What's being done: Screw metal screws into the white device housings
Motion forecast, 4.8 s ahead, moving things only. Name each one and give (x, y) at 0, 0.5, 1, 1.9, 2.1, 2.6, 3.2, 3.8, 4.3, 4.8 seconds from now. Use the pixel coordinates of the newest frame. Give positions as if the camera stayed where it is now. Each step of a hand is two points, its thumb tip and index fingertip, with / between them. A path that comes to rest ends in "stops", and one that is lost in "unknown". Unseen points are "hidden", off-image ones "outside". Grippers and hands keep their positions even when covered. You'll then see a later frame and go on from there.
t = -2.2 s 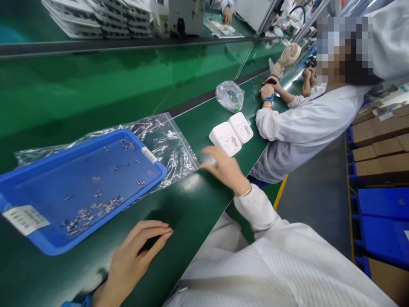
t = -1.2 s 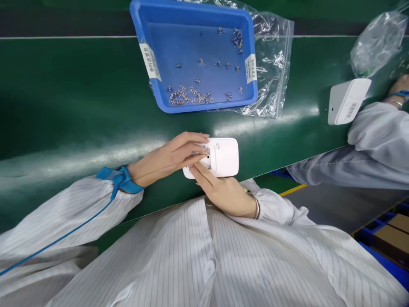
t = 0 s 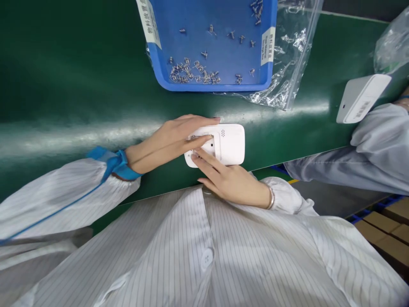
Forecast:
white plastic device housing: (215, 145) (215, 143) (217, 142) (215, 141) (215, 141) (218, 142) (218, 145) (219, 146) (223, 153) hidden
yellow-handled screwdriver: hidden hidden hidden hidden hidden hidden (222, 123) (226, 150) (251, 132) hidden
left hand: (210, 137)/(220, 120) (208, 140)/(207, 134) (209, 141)/(211, 137) (210, 140)/(209, 137) (211, 136)/(213, 130) (210, 137)/(222, 117) (211, 137)/(224, 117) (212, 137)/(223, 120) (227, 176)/(237, 130) unknown
right hand: (204, 180)/(194, 158) (208, 171)/(204, 161) stops

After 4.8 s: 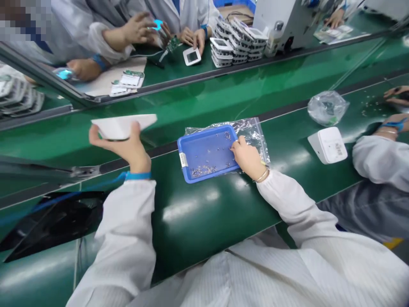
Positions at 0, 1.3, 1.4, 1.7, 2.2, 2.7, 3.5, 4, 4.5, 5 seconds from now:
white plastic device housing: (328, 145) (328, 145) (328, 145) (325, 148) (225, 215) (223, 212) stops
small metal spring contact: hidden (240, 193) (240, 201) (234, 203) (223, 207) (218, 207) stops
right hand: (233, 149)/(235, 149) (243, 194)/(242, 195) (257, 189)/(258, 183) (313, 167)/(321, 159) (213, 254)/(209, 224) (212, 246)/(207, 221) (213, 245)/(206, 222) (213, 247)/(205, 222) (214, 248)/(205, 225) (215, 245)/(206, 225)

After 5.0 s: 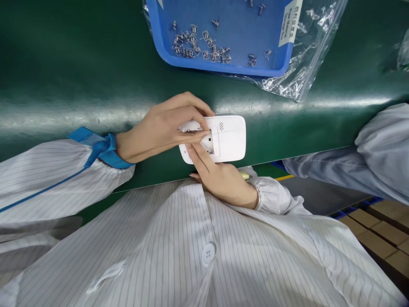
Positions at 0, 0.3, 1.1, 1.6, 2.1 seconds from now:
white plastic device housing: (213, 140) (213, 139) (214, 138) (213, 138) (200, 144)
left hand: (209, 132)/(208, 130) (203, 135)/(208, 132) (203, 138)/(205, 133) (210, 131)/(215, 109) (208, 130)/(222, 108)

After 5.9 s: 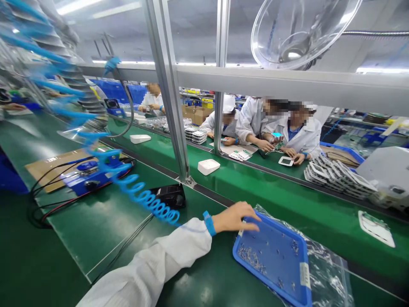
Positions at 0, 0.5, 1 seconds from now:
left hand: (259, 231)/(261, 220) (267, 261)/(261, 261) (273, 276)/(272, 280)

